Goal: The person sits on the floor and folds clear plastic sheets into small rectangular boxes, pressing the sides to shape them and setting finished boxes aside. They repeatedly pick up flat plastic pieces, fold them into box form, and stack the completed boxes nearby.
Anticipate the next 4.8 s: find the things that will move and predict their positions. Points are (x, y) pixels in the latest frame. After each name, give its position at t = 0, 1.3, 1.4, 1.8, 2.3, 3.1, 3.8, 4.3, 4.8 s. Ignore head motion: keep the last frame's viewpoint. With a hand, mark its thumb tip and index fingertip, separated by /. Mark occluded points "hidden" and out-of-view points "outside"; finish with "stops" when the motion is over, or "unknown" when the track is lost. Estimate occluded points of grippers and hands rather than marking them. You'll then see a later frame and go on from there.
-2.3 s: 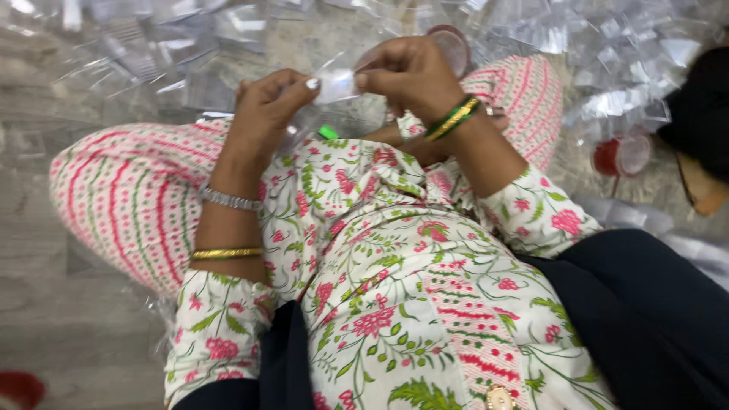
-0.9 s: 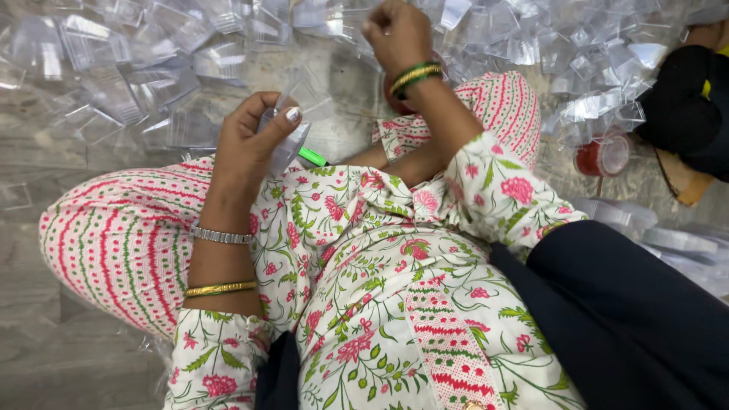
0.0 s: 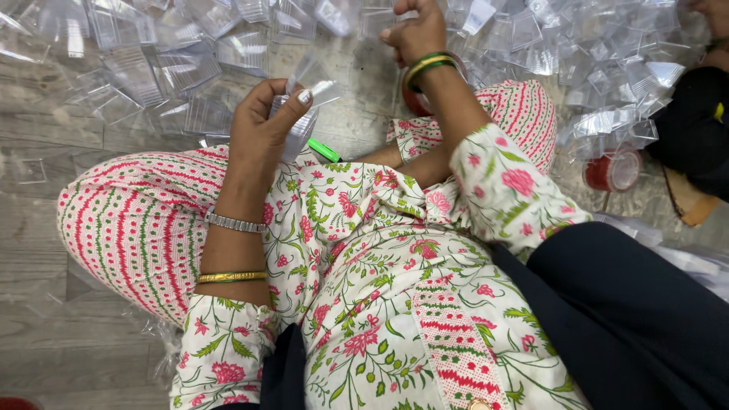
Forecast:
stack of clear plastic boxes: (296, 125) (303, 130) (304, 130) (301, 150) (286, 125) (304, 129) (315, 133) (305, 125) (260, 96)
clear plastic box: hidden (352, 81) (349, 78) (326, 100) hidden hidden hidden hidden hidden
clear plastic box: hidden hidden hidden hidden hidden (339, 85) (336, 100) (346, 70) hidden
left hand: (306, 95)/(303, 91) (314, 119)/(307, 91) (315, 118)/(309, 94) (310, 109)/(318, 121) (268, 75)/(296, 82) (323, 113)/(303, 78) (327, 117)/(325, 81) (309, 103)/(290, 77) (222, 62)/(229, 54)
right hand: (380, 28)/(397, 4) (391, 93)/(384, 98) (379, 99)/(373, 95) (350, 126)/(344, 110) (320, 43)/(321, 23) (360, 88)/(352, 72) (358, 101)/(345, 90) (370, 75)/(360, 64) (322, 43)/(313, 33)

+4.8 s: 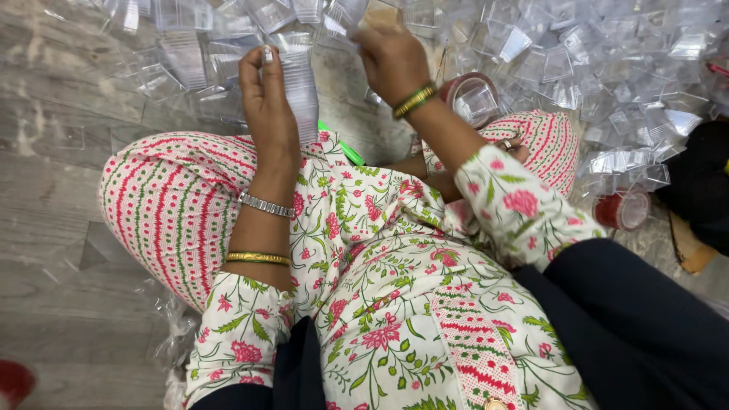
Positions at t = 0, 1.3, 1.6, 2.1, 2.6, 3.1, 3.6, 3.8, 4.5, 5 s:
stack of clear plastic boxes: (298, 93) (320, 118) (316, 111) (320, 115) (330, 143) (337, 141) stops
clear plastic box: hidden (419, 21) (402, 41) (395, 41) (386, 61) (364, 75) (368, 76) (369, 70) (377, 70) (374, 78)
left hand: (269, 57)/(274, 50) (310, 74)/(322, 63) (299, 68)/(314, 56) (307, 71)/(318, 63) (338, 96)/(338, 96) (349, 100)/(355, 91) (340, 97)/(346, 100) (339, 94)/(345, 97) (340, 107)/(350, 96) (347, 110)/(350, 92)
right hand: (361, 50)/(354, 40) (419, 28)/outside (414, 29)/(410, 23) (418, 30)/(418, 33) (408, 46)/(407, 48) (390, 77)/(381, 56) (392, 80)/(397, 65) (402, 74)/(404, 62) (413, 80)/(424, 62) (403, 98)/(396, 85)

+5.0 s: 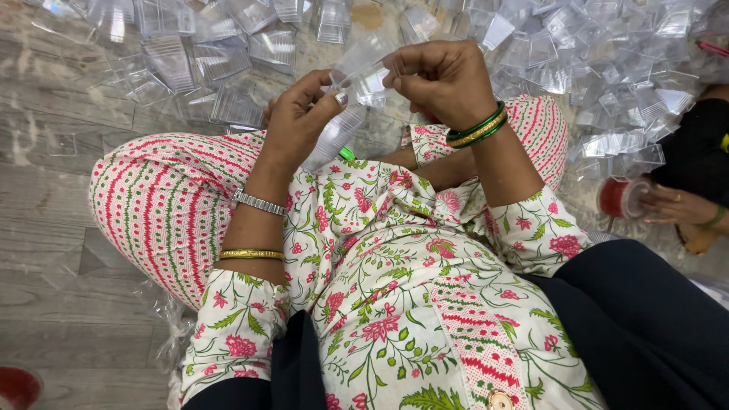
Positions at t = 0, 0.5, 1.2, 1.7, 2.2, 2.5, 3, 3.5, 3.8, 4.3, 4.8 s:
stack of clear plastic boxes: (335, 131) (339, 130) (326, 132) (327, 134) (327, 141) (325, 145) (318, 156) (320, 146) (326, 140) stops
clear plastic box: (367, 63) (373, 66) (416, 61) (407, 74) (377, 101) (377, 109) (381, 123) (367, 113) (367, 102) (360, 88) hidden
left hand: (341, 98)/(343, 80) (342, 105)/(344, 85) (326, 102)/(334, 82) (311, 102)/(342, 91) (313, 103)/(349, 97) (312, 106)/(343, 101) (303, 121)/(336, 121) (306, 111)/(334, 105) (315, 108)/(340, 100) (324, 106)/(344, 94) (333, 101)/(342, 99)
right hand: (399, 81)/(391, 68) (403, 82)/(403, 73) (437, 88)/(445, 77) (421, 104)/(425, 93) (404, 120)/(397, 113) (403, 129)/(399, 118) (400, 150)/(400, 141) (459, 103)/(464, 92) (432, 88)/(434, 74) (396, 86)/(391, 87) (390, 83)/(383, 83)

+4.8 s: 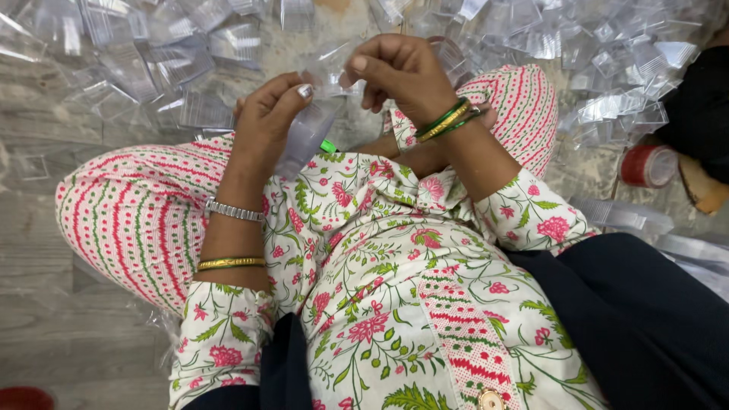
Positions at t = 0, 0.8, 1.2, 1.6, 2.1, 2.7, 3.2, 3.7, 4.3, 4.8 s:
stack of clear plastic boxes: (305, 131) (289, 115) (306, 129) (302, 103) (315, 99) (291, 76) (297, 84) (300, 87) (283, 87) (257, 75)
left hand: (303, 90)/(314, 86) (269, 64)/(281, 52) (294, 83)/(309, 78) (262, 56)/(294, 42) (265, 63)/(288, 41) (297, 104)/(248, 24) (307, 103)/(249, 35) (308, 100)/(248, 39) (296, 80)/(248, 37) (258, 61)/(210, 35)
right hand: (360, 64)/(354, 64) (364, 73)/(360, 61) (375, 72)/(365, 57) (337, 110)/(330, 48) (350, 79)/(340, 33) (324, 108)/(314, 63) (331, 95)/(314, 72) (333, 93)/(315, 78) (373, 23)/(376, 31) (373, 59)/(347, 47)

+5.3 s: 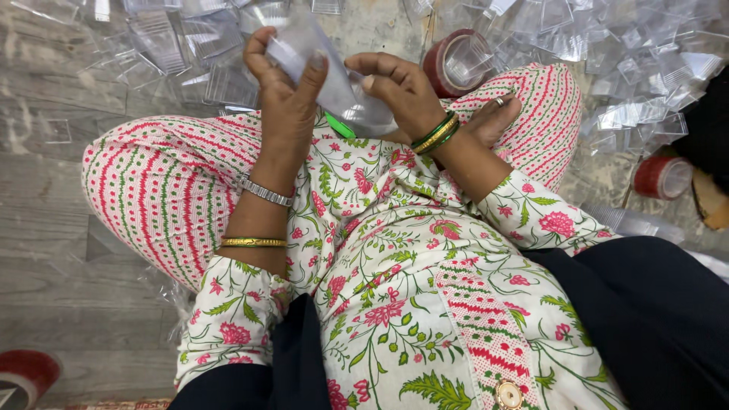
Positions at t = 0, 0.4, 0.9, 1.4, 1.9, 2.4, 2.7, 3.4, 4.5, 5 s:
stack of clear plastic boxes: (319, 71) (338, 70) (345, 71) (317, 60) (331, 83) (271, 69) (253, 63) (312, 46) (323, 54) (313, 62)
green utility knife: (339, 126) (339, 126) (339, 126) (339, 126) (339, 126) (339, 126) (328, 113) (384, 36) (398, 28) (382, 64)
left hand: (312, 57)/(267, 29) (340, 76)/(286, 31) (348, 85)/(295, 35) (335, 85)/(279, 27) (351, 103)/(315, 46) (286, 72)/(250, 40) (254, 70)/(232, 43) (330, 76)/(277, 22) (341, 85)/(296, 29) (301, 85)/(304, 31)
right hand: (368, 84)/(350, 65) (370, 65)/(353, 49) (371, 80)/(354, 60) (394, 48)/(392, 31) (375, 74)/(364, 46) (381, 140)/(388, 127) (320, 114)/(328, 101) (387, 62)/(384, 36) (397, 37)/(398, 19) (383, 61)/(377, 43)

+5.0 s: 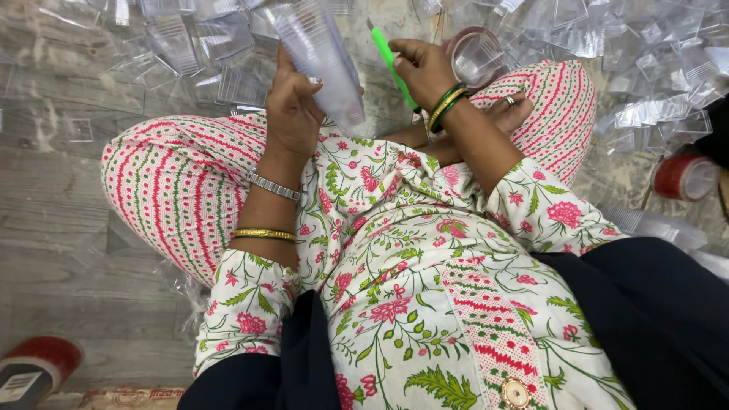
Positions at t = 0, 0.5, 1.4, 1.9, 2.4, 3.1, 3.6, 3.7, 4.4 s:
stack of clear plastic boxes: (321, 63) (332, 72) (349, 106) (354, 111) (343, 119) (325, 69) (323, 58) (329, 51) (324, 41)
green utility knife: (392, 63) (366, 73) (366, 73) (366, 73) (366, 73) (366, 73) (366, 73) (366, 73) (370, 59)
left hand: (309, 85)/(313, 31) (303, 59)/(332, 53) (327, 62)/(364, 69) (336, 71)/(367, 80) (329, 68)/(365, 73) (283, 45)/(311, 30) (272, 43)/(291, 11) (284, 42)/(299, 12) (346, 72)/(301, 8)
right hand: (393, 59)/(387, 42) (373, 64)/(367, 16) (382, 83)/(353, 34) (414, 78)/(395, 33) (499, 45)/(514, 20) (459, 59)/(470, 23) (349, 118)/(345, 19) (347, 112)/(354, 9) (367, 67)/(380, 60)

